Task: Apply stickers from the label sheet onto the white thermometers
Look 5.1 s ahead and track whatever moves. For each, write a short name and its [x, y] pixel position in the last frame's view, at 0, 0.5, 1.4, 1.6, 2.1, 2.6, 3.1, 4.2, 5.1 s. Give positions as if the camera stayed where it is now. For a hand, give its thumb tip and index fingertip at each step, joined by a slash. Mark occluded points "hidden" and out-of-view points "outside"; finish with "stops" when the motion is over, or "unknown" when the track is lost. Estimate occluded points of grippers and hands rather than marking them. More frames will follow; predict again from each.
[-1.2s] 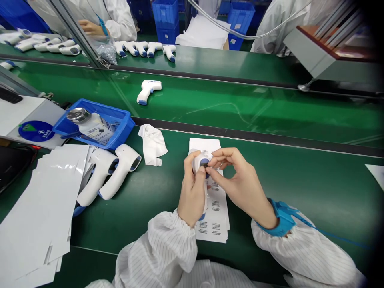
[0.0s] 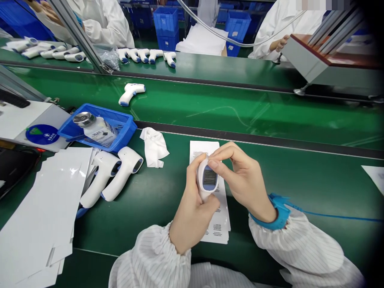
white and blue infrared thermometer: [208, 182] [201, 155] [200, 97] stops
white and blue infrared thermometer: [101, 176] [101, 176] [180, 194] [200, 197] [207, 187] stops
left hand: [211, 196]/[204, 156] [187, 189]/[180, 148] [188, 194]/[163, 165] [207, 188]/[189, 165] [215, 183]/[201, 162] [214, 183]/[201, 162] [215, 183]/[201, 162] [210, 184]/[200, 162] [207, 185]/[200, 162]
right hand: [210, 161]/[212, 166] [201, 161]/[199, 151] [190, 178]/[173, 161] [209, 179]/[196, 171] [211, 173]/[213, 176] [211, 182]/[212, 180] [210, 179]/[213, 177] [209, 176]/[213, 174] [208, 170]/[213, 164]

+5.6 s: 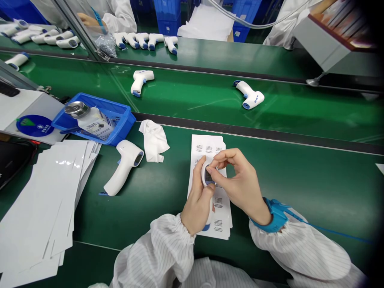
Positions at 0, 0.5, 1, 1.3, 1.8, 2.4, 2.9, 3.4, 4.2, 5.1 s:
white and blue infrared thermometer: [208, 187] [206, 182] [204, 173] [205, 173] [209, 184] [209, 183] [167, 172] [98, 163] [95, 174] [95, 174]
white and blue infrared thermometer: [249, 94] [249, 94] [249, 94] [249, 94] [249, 94] [249, 94] [194, 88] [198, 88] [201, 182] [201, 166]
left hand: [209, 182]/[203, 158] [201, 169]/[204, 159] [203, 173]/[203, 156] [202, 171]/[203, 157] [217, 203]/[211, 154] [211, 205]/[212, 161] [173, 188]/[159, 139] [102, 170]/[81, 155] [212, 183]/[197, 151] [209, 161]/[194, 139]
right hand: [212, 168]/[215, 163] [213, 162]/[213, 164] [216, 177]/[219, 176] [213, 175]/[218, 167] [210, 167]/[211, 163] [201, 187]/[198, 174] [189, 99]/[206, 91] [201, 95]/[211, 82] [222, 162]/[220, 160] [219, 186]/[224, 191]

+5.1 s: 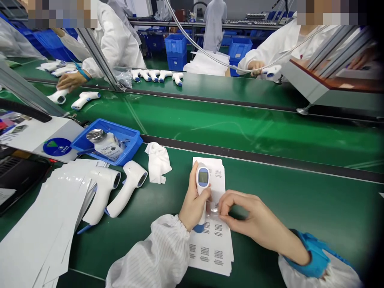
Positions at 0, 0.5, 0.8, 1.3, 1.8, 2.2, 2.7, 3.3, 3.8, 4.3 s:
white and blue infrared thermometer: [202, 190] [199, 192] [199, 191] [200, 190] [200, 192] [200, 192] [195, 192] [191, 191] hidden [188, 152]
left hand: [210, 185]/[196, 162] [209, 185]/[195, 163] [209, 186]/[198, 163] [209, 188]/[199, 163] [203, 183]/[197, 165] [202, 183]/[197, 166] [207, 201]/[197, 164] [211, 209]/[193, 161] [218, 217]/[200, 156] unknown
right hand: [219, 213]/[224, 218] [205, 176]/[208, 179] [204, 173]/[206, 175] [204, 172]/[206, 174] [205, 171]/[206, 174] [203, 167]/[204, 170] [204, 186]/[197, 168] [204, 168]/[197, 164] [202, 171]/[201, 161] [192, 166]/[190, 160]

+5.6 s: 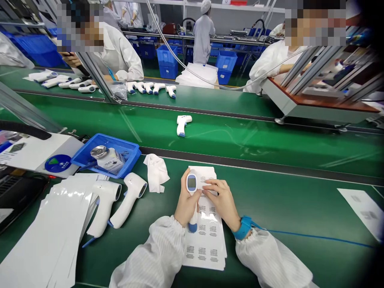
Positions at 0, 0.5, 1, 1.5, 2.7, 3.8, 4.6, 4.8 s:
white and blue infrared thermometer: [192, 198] [196, 195] [196, 194] [196, 194] [195, 195] [194, 194] [185, 179] [184, 181]
left hand: [202, 187]/[189, 169] [204, 188]/[194, 169] [206, 191]/[195, 169] [205, 191]/[195, 170] [197, 187]/[192, 171] [195, 182]/[197, 173] [189, 181]/[187, 168] [188, 179]/[187, 168]
right hand: [204, 189]/[202, 189] [207, 210]/[207, 215] [200, 178]/[202, 181] [199, 177]/[200, 179] [200, 178]/[200, 179] [200, 179]/[199, 180] [196, 185]/[198, 182] [193, 188]/[199, 179]

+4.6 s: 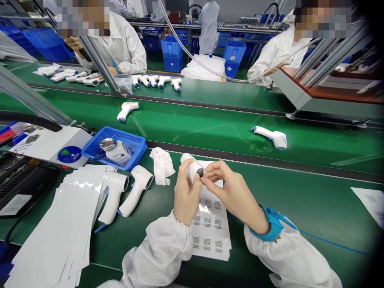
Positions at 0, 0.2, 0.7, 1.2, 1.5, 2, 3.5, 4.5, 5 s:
white and blue infrared thermometer: [194, 171] [192, 173] [197, 184] [195, 179] [203, 132] [166, 113] stops
white and blue infrared thermometer: [272, 137] [272, 137] [272, 137] [272, 137] [272, 137] hidden [210, 190] stops
left hand: [196, 174]/[194, 161] [195, 172]/[193, 161] [209, 196]/[201, 162] [210, 198]/[191, 154] [206, 189]/[190, 155] [194, 172]/[191, 159] [213, 181]/[200, 164] [214, 182]/[201, 163] [215, 184]/[205, 164]
right hand: [204, 178]/[205, 175] [200, 181]/[206, 172] [202, 167]/[201, 168] [191, 190]/[194, 159] [200, 144]/[202, 137] unknown

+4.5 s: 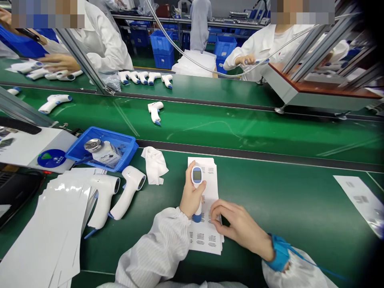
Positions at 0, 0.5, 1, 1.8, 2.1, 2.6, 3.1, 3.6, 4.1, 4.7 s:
white and blue infrared thermometer: [197, 188] [198, 188] [198, 187] [198, 186] [198, 187] [198, 187] [197, 187] [193, 174] [192, 176] [198, 193]
left hand: [207, 179]/[193, 160] [208, 181]/[197, 161] [207, 183]/[197, 161] [200, 179]/[195, 162] [200, 180]/[195, 162] [201, 181]/[197, 163] [198, 168]/[201, 166] [196, 172]/[197, 163] [192, 173]/[194, 164] [207, 201]/[201, 165]
right hand: [214, 216]/[213, 223] [203, 171]/[203, 175] [202, 169]/[201, 172] [202, 168]/[201, 171] [204, 170]/[202, 171] [204, 171]/[202, 172] [203, 171]/[201, 173] [203, 171]/[205, 175] [199, 183]/[202, 172] [202, 169]/[200, 172]

